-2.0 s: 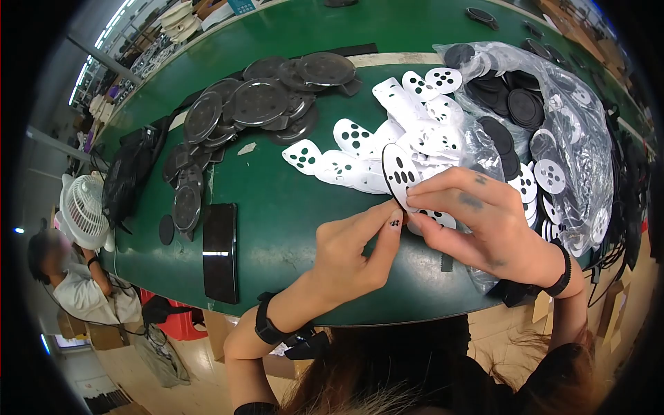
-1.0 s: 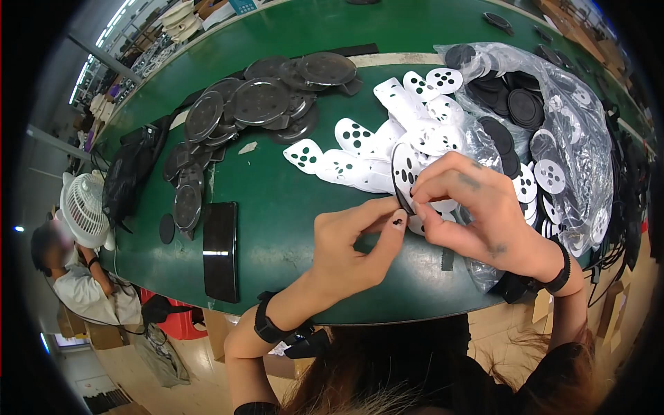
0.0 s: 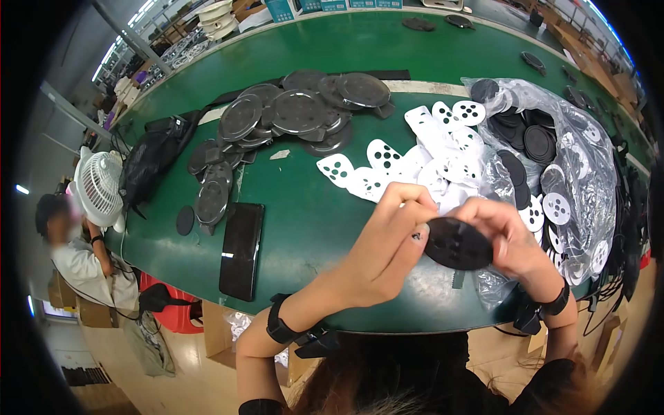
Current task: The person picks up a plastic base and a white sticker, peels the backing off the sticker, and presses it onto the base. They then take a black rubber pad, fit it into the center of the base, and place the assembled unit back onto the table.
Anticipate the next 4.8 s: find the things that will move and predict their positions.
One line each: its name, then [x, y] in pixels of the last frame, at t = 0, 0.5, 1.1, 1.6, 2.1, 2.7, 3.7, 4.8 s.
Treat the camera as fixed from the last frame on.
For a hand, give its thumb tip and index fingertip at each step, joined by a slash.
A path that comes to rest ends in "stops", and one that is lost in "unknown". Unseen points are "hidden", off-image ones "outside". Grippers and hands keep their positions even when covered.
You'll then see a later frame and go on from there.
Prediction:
black round rubber pad: [458, 244] [501, 215] [516, 185] [512, 193] [521, 183] [520, 183] [513, 190] [467, 203]
smoky translucent plastic base: [363, 90] [365, 88] [392, 108] [416, 189] [436, 246] [445, 208] [448, 198] [449, 212]
left hand: [415, 231]/[432, 220] [387, 123]/[390, 98] [373, 97]/[373, 91] [388, 172]/[402, 146] [423, 259]/[436, 236] [425, 238]/[428, 232] [428, 237]/[424, 196] [444, 248]/[428, 228]
right hand: [492, 246]/[457, 227] [536, 216]/[475, 202] [534, 180]/[501, 177] [529, 174]/[517, 173] [541, 164]/[504, 145] [556, 175]/[502, 137] [528, 194]/[496, 169] [479, 212]/[475, 187]

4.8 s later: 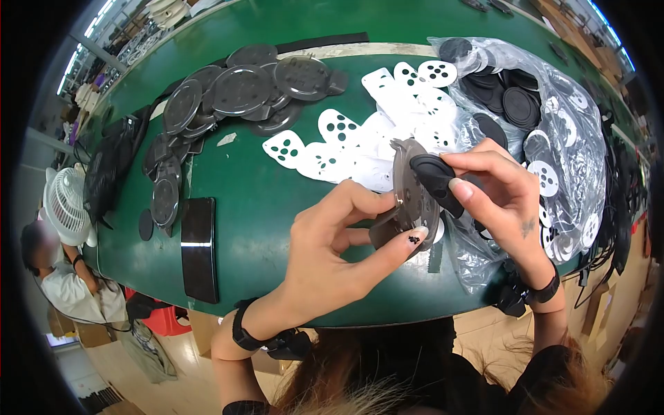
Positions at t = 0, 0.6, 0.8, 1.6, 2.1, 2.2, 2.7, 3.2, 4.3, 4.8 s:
black round rubber pad: [437, 184] [430, 178] [440, 187] [423, 61] outside outside outside outside hidden hidden
smoky translucent plastic base: [414, 194] [415, 191] [427, 187] [415, 75] outside outside outside outside hidden hidden
smoky translucent plastic base: [241, 89] [241, 89] [241, 89] [241, 89] [241, 89] [241, 89] [286, 96] [400, 181] [395, 213] [404, 184]
black round rubber pad: hidden hidden hidden hidden [490, 131] [490, 131] [499, 126] [475, 188] [422, 196] [414, 195]
left hand: [411, 239]/[388, 215] [409, 237]/[392, 211] [411, 241]/[394, 203] [324, 158]/[300, 112] [243, 113]/[227, 99] [236, 111]/[221, 98] [258, 117]/[235, 90] [385, 209]/[352, 124] [419, 232]/[424, 209] [420, 236]/[418, 217]
right hand: [453, 190]/[447, 160] [441, 205]/[445, 156] [428, 235]/[453, 150] [462, 61]/[441, 57] [514, 122]/[512, 103] [508, 144]/[512, 123] [512, 123]/[518, 110] [488, 156]/[478, 154] [446, 237]/[448, 215] [437, 247]/[437, 226]

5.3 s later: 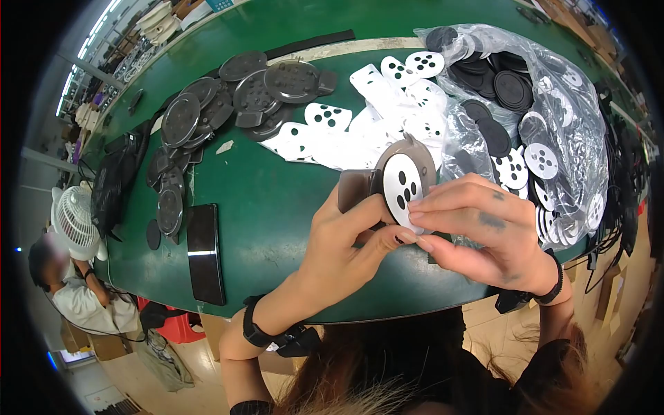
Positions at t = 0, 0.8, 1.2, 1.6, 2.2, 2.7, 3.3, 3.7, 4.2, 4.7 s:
smoky translucent plastic base: [397, 174] [402, 176] [399, 173] [395, 171] [392, 169] [388, 167] [375, 158] [299, 135] [414, 248] [418, 280]
black round rubber pad: [398, 191] [411, 196] [410, 194] [406, 190] [405, 187] [410, 190] [405, 190] [345, 140] [409, 210] [414, 211]
white perforated backing paper: [404, 191] [413, 196] [410, 195] [408, 190] [407, 187] [413, 186] [428, 180] [463, 119] hidden hidden
left hand: [414, 232]/[403, 214] [410, 230]/[409, 223] [405, 228]/[408, 224] [405, 230]/[402, 223] [406, 230]/[406, 218] [392, 231]/[390, 216] [383, 220]/[378, 207] [308, 172]/[325, 177] [375, 209]/[395, 233] [391, 225]/[390, 265]
right hand: [428, 239]/[428, 217] [435, 238]/[440, 223] [434, 242]/[434, 224] [428, 240]/[429, 224] [434, 229]/[440, 219] [432, 228]/[436, 209] [453, 198]/[451, 186] [489, 126]/[484, 110] [450, 189]/[457, 163] [432, 229]/[433, 151]

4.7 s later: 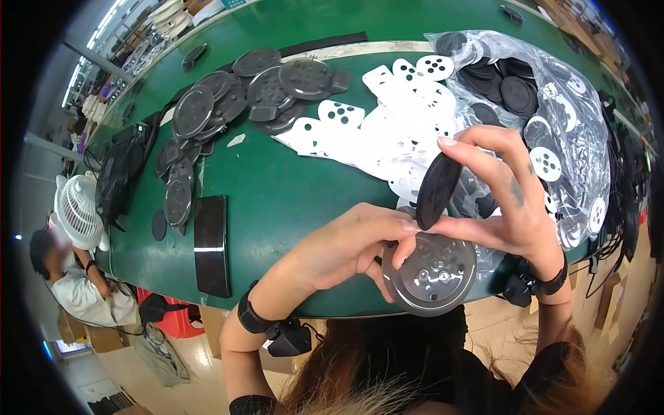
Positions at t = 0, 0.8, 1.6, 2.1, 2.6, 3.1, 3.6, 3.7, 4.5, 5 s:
smoky translucent plastic base: [430, 270] [403, 163] [413, 179] [415, 180] [434, 169] [400, 177] [516, 6] stops
black round rubber pad: [439, 187] [463, 159] [440, 170] [435, 170] [443, 170] [404, 177] [516, 5] stops
smoky translucent plastic base: [306, 79] [306, 79] [306, 79] [306, 79] [306, 79] [306, 79] [306, 79] [306, 79] [307, 65] [410, 115]
left hand: [406, 215]/[403, 255] [377, 181]/[375, 143] [402, 218]/[389, 186] [402, 219]/[390, 184] [400, 210]/[390, 177] [381, 192]/[366, 152] [343, 165]/[337, 137] [343, 168]/[341, 142] [297, 75]/[309, 61] [402, 146]/[369, 82]
right hand: [443, 222]/[448, 144] [478, 160]/[467, 139] [457, 169]/[453, 151] [453, 175]/[450, 150] [434, 211]/[462, 133] [448, 153]/[450, 180] [419, 32]/[411, 47] [420, 52]/[414, 61] [500, 131]/[509, 115] [533, 103]/[519, 104]

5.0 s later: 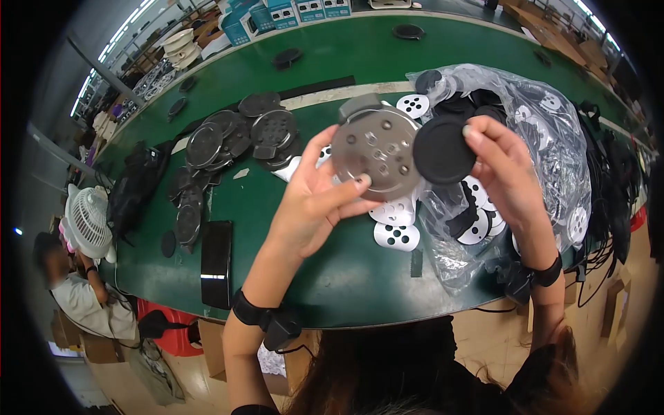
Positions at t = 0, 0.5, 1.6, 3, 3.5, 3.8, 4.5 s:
smoky translucent plastic base: [378, 154] [401, 220] [393, 237] [418, 254] [428, 281] [426, 249] [392, 206]
black round rubber pad: [445, 149] [426, 178] [396, 193] [412, 191] [414, 205] [445, 159] [418, 197]
white perforated backing paper: hidden hidden [399, 191] [439, 140] hidden hidden hidden
left hand: [365, 179]/[344, 129] [372, 196]/[372, 170] [394, 223]/[394, 213] [390, 216]/[401, 222] [404, 234]/[425, 238] [376, 201]/[402, 193] [373, 228]/[366, 207]
right hand: [473, 132]/[464, 135] [446, 165]/[449, 160] [420, 224]/[421, 208] [445, 165]/[447, 140] [420, 247]/[406, 159] [445, 186]/[440, 125] [428, 190]/[424, 178]

